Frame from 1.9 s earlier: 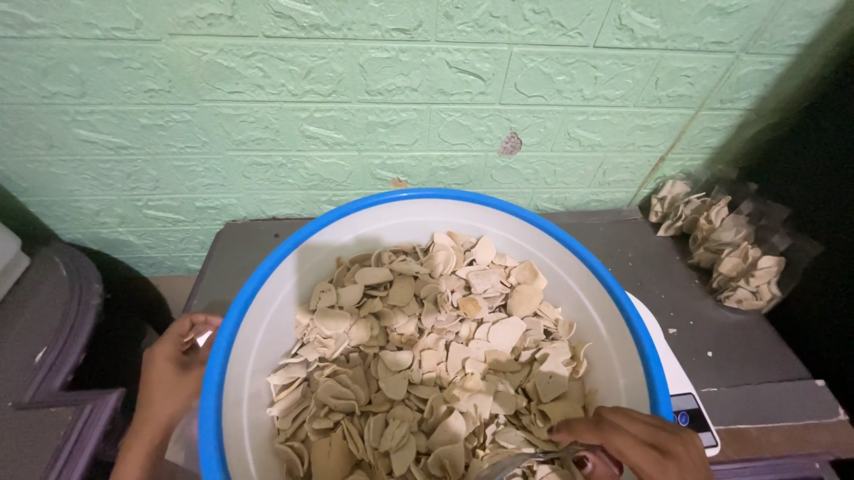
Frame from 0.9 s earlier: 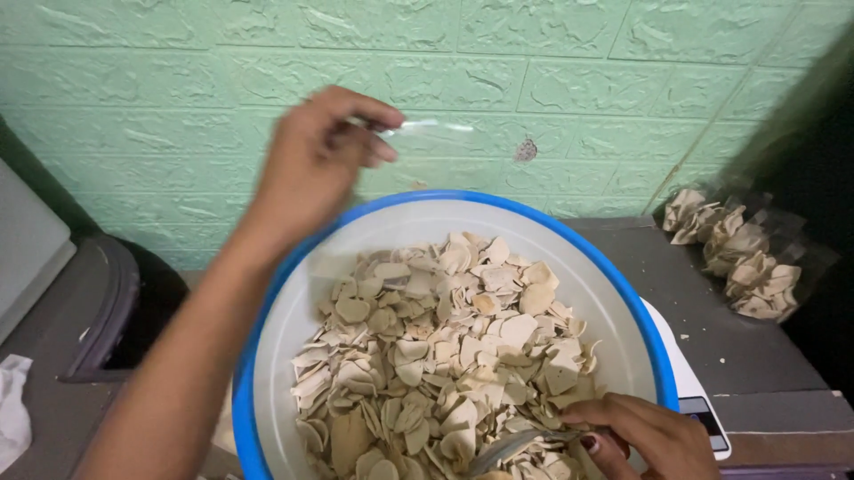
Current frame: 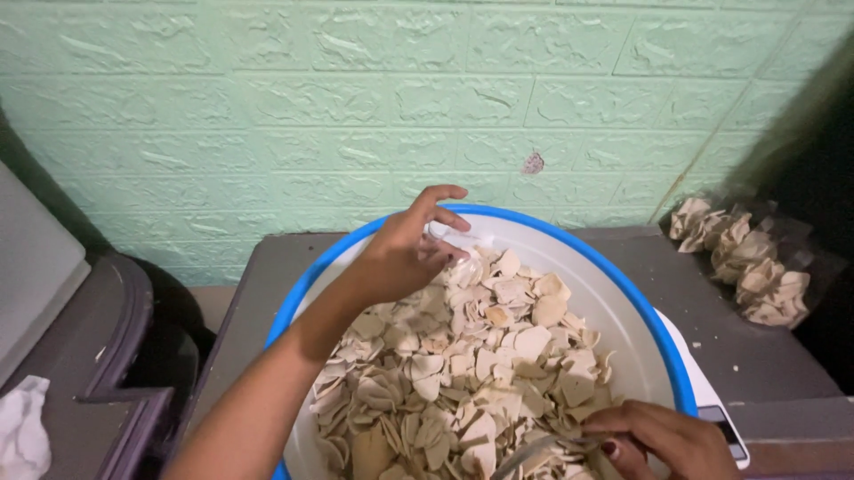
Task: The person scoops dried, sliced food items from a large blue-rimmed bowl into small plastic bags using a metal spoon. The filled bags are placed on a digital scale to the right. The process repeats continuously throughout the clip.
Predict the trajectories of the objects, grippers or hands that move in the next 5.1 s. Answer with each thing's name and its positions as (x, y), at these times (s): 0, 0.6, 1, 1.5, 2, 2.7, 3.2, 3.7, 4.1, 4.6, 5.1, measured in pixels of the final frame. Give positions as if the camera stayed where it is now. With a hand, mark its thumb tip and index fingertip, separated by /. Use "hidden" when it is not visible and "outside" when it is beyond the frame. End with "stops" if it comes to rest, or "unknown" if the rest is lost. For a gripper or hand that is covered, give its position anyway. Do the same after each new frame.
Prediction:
metal spoon: (554, 441) (551, 245) (534, 286) (532, 305) (540, 291) (551, 297) (553, 309) (543, 298) (532, 305) (605, 285) (615, 327)
small clear plastic bag: (458, 249) (489, 279) (497, 287) (516, 300) (526, 295) (532, 305) (526, 311) (525, 301) (508, 314) (488, 308) (479, 312)
left hand: (449, 250)/(464, 197) (469, 282)/(499, 226) (483, 294)/(509, 229) (504, 310)/(524, 244) (520, 309)/(520, 244) (502, 333)/(516, 279) (500, 330)/(517, 285) (506, 295)/(518, 277) (495, 298)/(499, 292) (468, 287)/(488, 276) (454, 283)/(485, 282)
right hand: (601, 437)/(587, 428) (604, 261)/(604, 254) (581, 299)/(575, 283) (539, 314)/(533, 307) (562, 297)/(562, 294) (583, 320)/(571, 293) (587, 317)/(560, 307) (589, 303)/(563, 290) (583, 313)/(559, 301) (670, 281)/(656, 273) (666, 313)/(656, 318)

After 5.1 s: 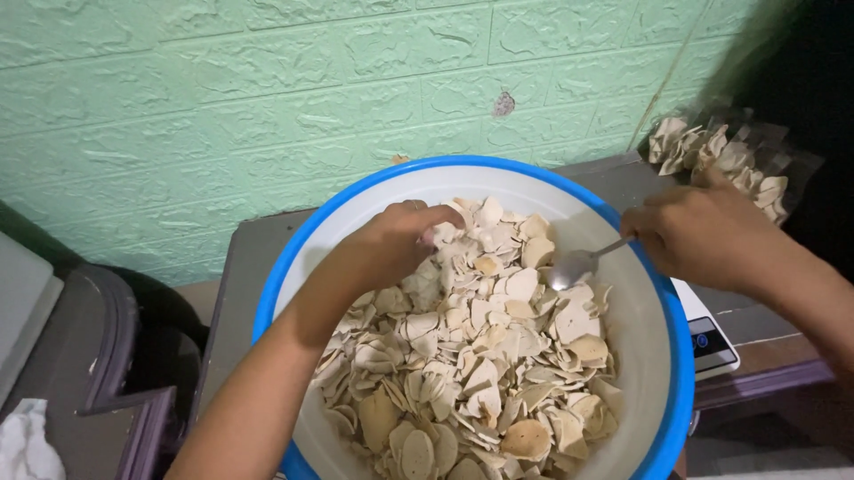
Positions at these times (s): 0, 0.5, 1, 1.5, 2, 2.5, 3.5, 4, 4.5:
metal spoon: (592, 256) (579, 319) (565, 339) (569, 344) (582, 256) (569, 294) (539, 335) (506, 255) (535, 238)
small clear plastic bag: (456, 261) (459, 268) (461, 268) (469, 282) (470, 293) (461, 273) (451, 294) (448, 298) (446, 299)
left hand: (427, 237)/(459, 231) (429, 261)/(461, 241) (434, 263)/(461, 240) (439, 275)/(469, 257) (460, 298)/(483, 261) (442, 278)/(462, 243) (416, 298)/(444, 275) (426, 315)/(452, 286) (418, 310)/(441, 285)
right hand: (639, 234)/(631, 241) (608, 292)/(597, 302) (599, 323)/(594, 322) (601, 329)/(604, 327) (635, 239)/(635, 229) (585, 274)/(601, 269) (559, 310)/(573, 316) (528, 244)/(541, 241) (563, 228)/(576, 220)

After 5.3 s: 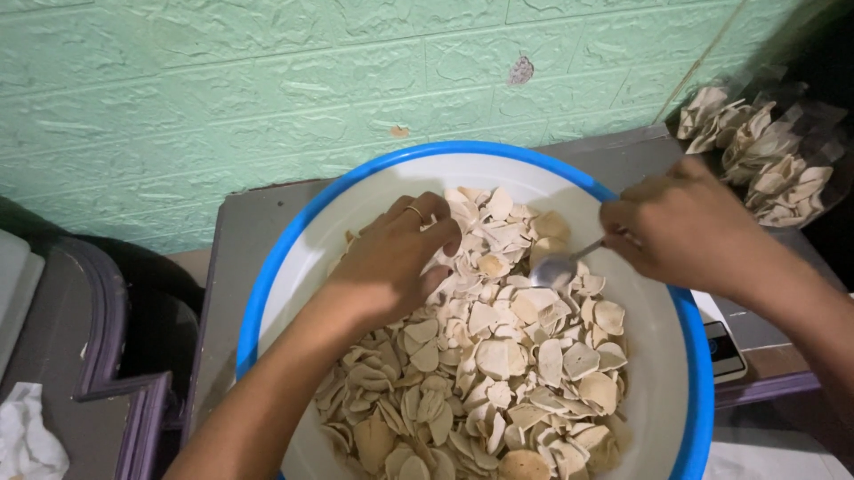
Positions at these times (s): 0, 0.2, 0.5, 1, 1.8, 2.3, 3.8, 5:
metal spoon: (574, 257) (549, 287) (552, 291) (540, 295) (563, 219) (595, 223) (561, 268) (565, 304)
small clear plastic bag: (470, 264) (471, 266) (469, 270) (465, 272) (473, 281) stops
left hand: (447, 271)/(450, 254) (447, 269)/(449, 256) (452, 277)/(452, 265) (458, 286)/(455, 266) (464, 298)/(465, 296) (459, 291)/(456, 294) (458, 282)/(466, 278) (454, 281)/(462, 277)
right hand: (604, 245)/(619, 246) (576, 269)/(591, 269) (577, 273)/(588, 272) (560, 285)/(569, 281) (593, 207)/(605, 197) (642, 206)/(663, 199) (606, 249)/(607, 246) (596, 281)/(603, 279)

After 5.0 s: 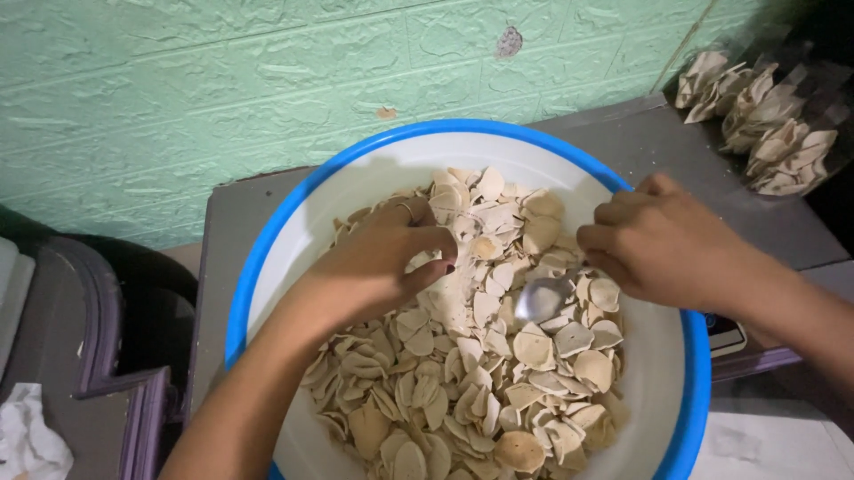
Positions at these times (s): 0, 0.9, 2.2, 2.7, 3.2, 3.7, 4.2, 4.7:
metal spoon: (560, 284) (554, 307) (549, 192) (480, 214) (562, 255) (520, 315) (505, 339) (538, 305)
left hand: (444, 265)/(453, 261) (442, 267)/(451, 263) (446, 269)/(456, 265) (454, 278)/(463, 270) (447, 271)/(455, 268) stops
right hand: (592, 259)/(599, 257) (582, 285)/(582, 273) (592, 188)/(592, 175) (524, 183)/(517, 203) (613, 242)/(592, 234) (545, 299)/(547, 297) (536, 319)/(520, 327) (580, 274)/(561, 276)

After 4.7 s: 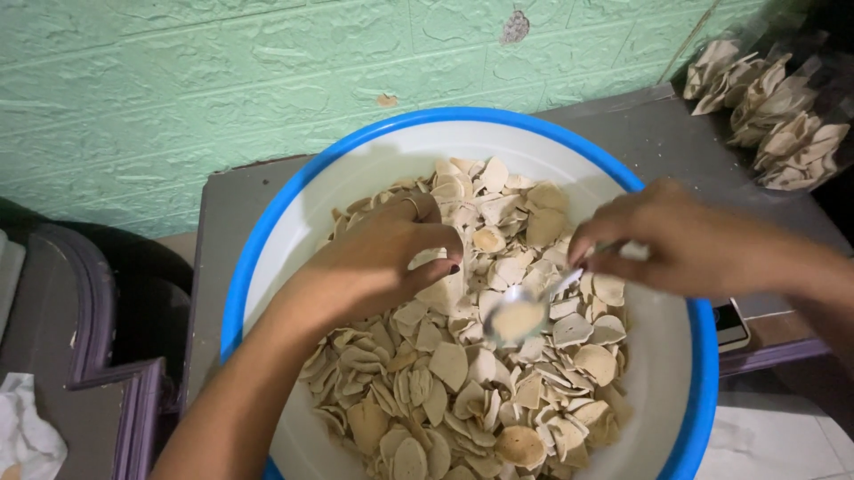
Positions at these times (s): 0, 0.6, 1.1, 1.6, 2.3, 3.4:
metal spoon: (544, 297) (502, 185) (569, 225) (552, 256) (526, 306) (554, 207)
right hand: (588, 266)/(568, 268) (543, 170)/(550, 158) (605, 208)/(620, 202) (582, 247)/(590, 243) (546, 291)/(545, 288) (598, 195)/(597, 183)

